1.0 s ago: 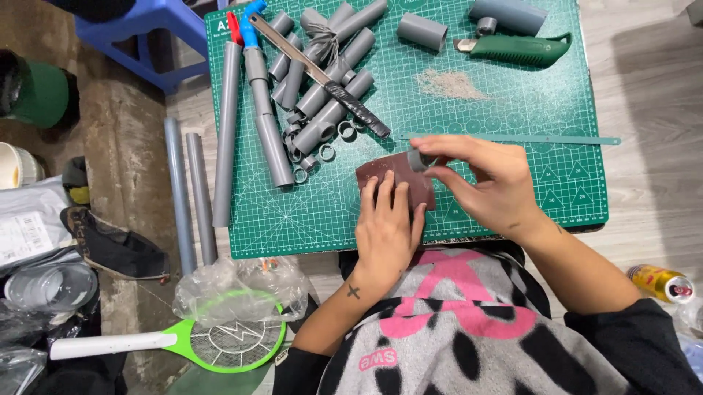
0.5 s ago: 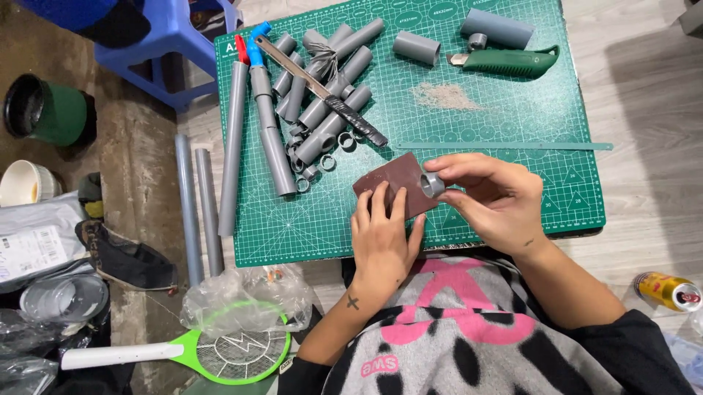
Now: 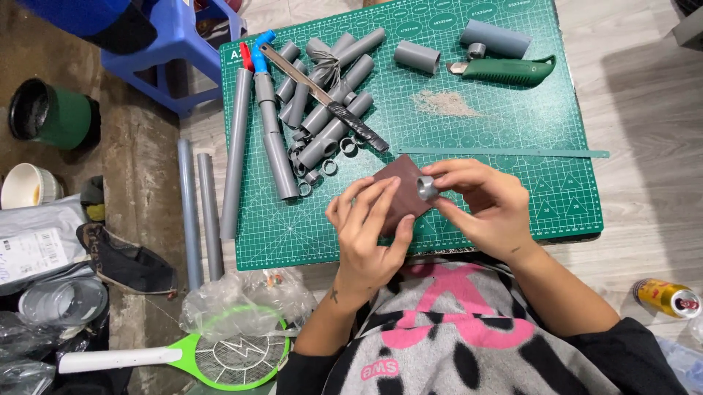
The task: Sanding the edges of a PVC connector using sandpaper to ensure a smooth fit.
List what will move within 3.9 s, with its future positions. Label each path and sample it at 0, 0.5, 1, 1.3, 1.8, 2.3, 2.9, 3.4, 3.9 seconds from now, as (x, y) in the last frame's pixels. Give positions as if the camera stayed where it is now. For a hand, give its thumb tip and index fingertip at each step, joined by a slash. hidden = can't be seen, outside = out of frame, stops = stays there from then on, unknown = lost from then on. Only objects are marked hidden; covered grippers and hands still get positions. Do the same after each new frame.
small gray PVC connector ring: (427, 188) (413, 169) (396, 73) (395, 90) (394, 97) (388, 90) (378, 90) (379, 94) (362, 78)
left hand: (414, 215)/(400, 182) (409, 180)/(412, 179) (400, 89)/(390, 63) (393, 104)/(390, 82) (392, 106)/(389, 87) (389, 103)/(384, 85) (380, 105)/(367, 97) (375, 101)/(367, 89) (359, 88)/(353, 76)
right hand: (431, 198)/(437, 184) (414, 174)/(417, 173) (396, 81)/(405, 74) (392, 101)/(404, 100) (397, 105)/(399, 93) (413, 99)/(394, 91) (409, 105)/(395, 92) (409, 108)/(394, 94) (385, 196)/(380, 172)

